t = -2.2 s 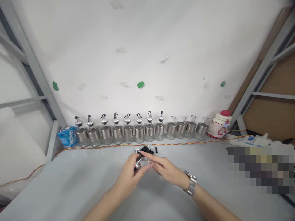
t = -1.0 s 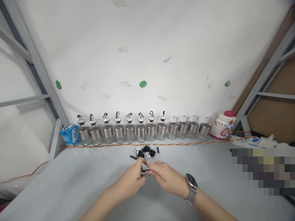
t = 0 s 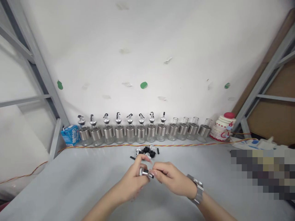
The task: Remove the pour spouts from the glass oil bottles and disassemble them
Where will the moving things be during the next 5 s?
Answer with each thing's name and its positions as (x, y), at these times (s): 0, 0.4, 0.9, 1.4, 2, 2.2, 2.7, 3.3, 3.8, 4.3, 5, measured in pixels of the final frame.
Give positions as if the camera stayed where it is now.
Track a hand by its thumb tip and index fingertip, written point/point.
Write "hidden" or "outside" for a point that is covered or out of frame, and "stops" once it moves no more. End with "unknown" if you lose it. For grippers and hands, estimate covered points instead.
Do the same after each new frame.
chrome pour spout with black lever: (146, 174) (144, 174) (145, 172) (147, 178) (151, 186) (149, 181) (152, 166) (148, 171) (148, 172) (134, 158) (135, 160)
black rubber stopper: hidden hidden hidden hidden hidden hidden hidden (145, 180) (146, 181) (135, 166) (139, 166)
left hand: (149, 177)/(150, 163) (148, 178)/(150, 161) (143, 176)/(150, 158) (149, 183)/(154, 167) (156, 197)/(160, 172) (159, 200)/(161, 171) (154, 166)/(156, 169) (148, 162)/(155, 175) (148, 163)/(155, 177) (134, 151)/(140, 158) (136, 152)/(139, 152)
right hand: (153, 170)/(160, 180) (152, 172)/(161, 180) (152, 172)/(159, 179) (154, 179)/(163, 184) (164, 188)/(163, 197) (164, 179)/(159, 185) (164, 169)/(149, 160) (158, 167)/(148, 157) (161, 168)/(149, 160) (157, 169)/(142, 169) (154, 160)/(147, 164)

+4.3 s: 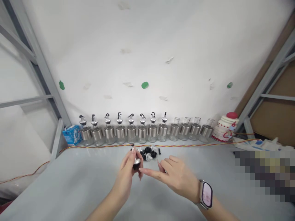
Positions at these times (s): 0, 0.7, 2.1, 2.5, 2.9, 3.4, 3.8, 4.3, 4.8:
chrome pour spout with black lever: (136, 158) (136, 161) (152, 171) (151, 175) (151, 169) (152, 172) (152, 182) (149, 168) (151, 172)
black rubber stopper: (137, 166) (141, 166) (156, 173) (156, 175) (155, 171) (155, 174) (154, 173) (153, 170) (155, 173)
left hand: (135, 151)/(142, 159) (137, 153)/(141, 153) (151, 163)/(152, 179) (152, 161)/(148, 181) (147, 165)/(148, 178) (151, 163)/(151, 177) (155, 169)/(149, 184) (147, 162)/(147, 175) (151, 158)/(148, 178)
right hand: (159, 170)/(144, 170) (156, 160)/(149, 164) (153, 158)/(155, 171) (155, 163)/(158, 176) (152, 156)/(154, 174) (152, 161)/(156, 175) (155, 170)/(157, 182) (153, 161)/(154, 173) (154, 161)/(159, 175)

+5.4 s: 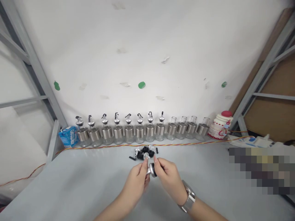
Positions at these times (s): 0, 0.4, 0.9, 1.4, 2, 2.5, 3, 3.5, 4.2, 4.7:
chrome pour spout with black lever: (150, 170) (149, 170) (148, 169) (144, 166) (141, 164) (139, 157) (150, 166) (152, 163) (151, 166) (153, 170)
black rubber stopper: (154, 170) (153, 171) (151, 169) (158, 150) (165, 149) (162, 152) (158, 156) stops
left hand: (148, 159)/(147, 175) (146, 162)/(146, 176) (146, 159)/(144, 175) (144, 155)/(139, 172) (140, 152)/(139, 169) (138, 152)/(142, 162) (150, 170)/(147, 165) (147, 167)/(147, 169) (150, 170)/(148, 175) (153, 175)/(152, 181)
right hand: (155, 159)/(160, 172) (154, 165)/(157, 175) (152, 161)/(155, 173) (165, 145)/(162, 153) (161, 148)/(160, 149) (159, 152)/(158, 149) (149, 154)/(151, 169) (153, 151)/(149, 165) (149, 159)/(154, 173) (148, 165)/(151, 174)

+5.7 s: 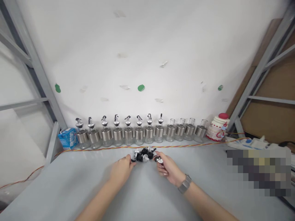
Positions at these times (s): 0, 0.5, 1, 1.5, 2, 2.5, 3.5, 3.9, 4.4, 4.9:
chrome pour spout with black lever: (159, 160) (150, 164) (153, 166) (157, 167) (156, 168) (157, 170) (157, 172) stops
small black spout cap: hidden hidden hidden hidden hidden (151, 165) (138, 166) stops
left hand: (134, 162)/(131, 164) (147, 170)/(145, 168) (148, 166)/(149, 178) (150, 167)/(148, 179) (152, 171)/(151, 181) (156, 178)/(154, 176) (156, 176)/(156, 169) (150, 180)/(153, 185) (149, 179)/(152, 187) (151, 183)/(154, 191)
right hand: (156, 152)/(157, 159) (151, 154)/(149, 160) (151, 155)/(153, 163) (155, 152)/(155, 164) (156, 152)/(154, 165) (161, 161)/(160, 168) (162, 164)/(160, 171) (158, 169)/(160, 178) (158, 166)/(157, 173) (158, 174)/(158, 179)

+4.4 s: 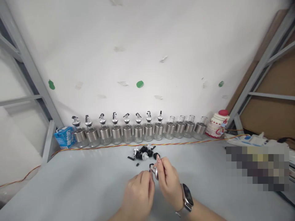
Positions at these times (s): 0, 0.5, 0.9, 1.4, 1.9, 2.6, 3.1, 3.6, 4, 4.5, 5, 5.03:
left hand: (149, 178)/(152, 186) (151, 182)/(154, 190) (151, 177)/(154, 183) (145, 167)/(146, 170) (146, 171)/(149, 174) (155, 180)/(149, 171) (149, 174)/(151, 179) (148, 174)/(148, 188) (144, 175)/(147, 187) (140, 179)/(144, 187) (144, 178)/(144, 188) (144, 179)/(144, 188)
right hand: (158, 165)/(157, 172) (157, 173)/(158, 178) (155, 170)/(158, 175) unknown

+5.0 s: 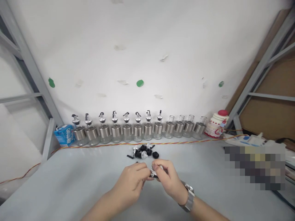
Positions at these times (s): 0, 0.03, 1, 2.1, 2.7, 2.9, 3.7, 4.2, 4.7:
chrome pour spout with black lever: (153, 174) (153, 174) (152, 174) (153, 167) (154, 165) (153, 166) (152, 169) (154, 151) (147, 165)
left hand: (143, 176)/(143, 185) (143, 176)/(143, 186) (149, 164)/(151, 177) (150, 167)/(145, 173) (147, 164)/(147, 178) (148, 166)/(146, 181) (150, 173)/(149, 180) (143, 165)/(139, 167) (145, 165)/(140, 169)
right hand: (153, 165)/(158, 174) (152, 165)/(158, 174) (151, 163)/(159, 175) (152, 153)/(154, 164) (152, 152)/(155, 162) (151, 155)/(154, 163) (147, 157)/(154, 171) (159, 147)/(155, 156) (151, 159)/(147, 166)

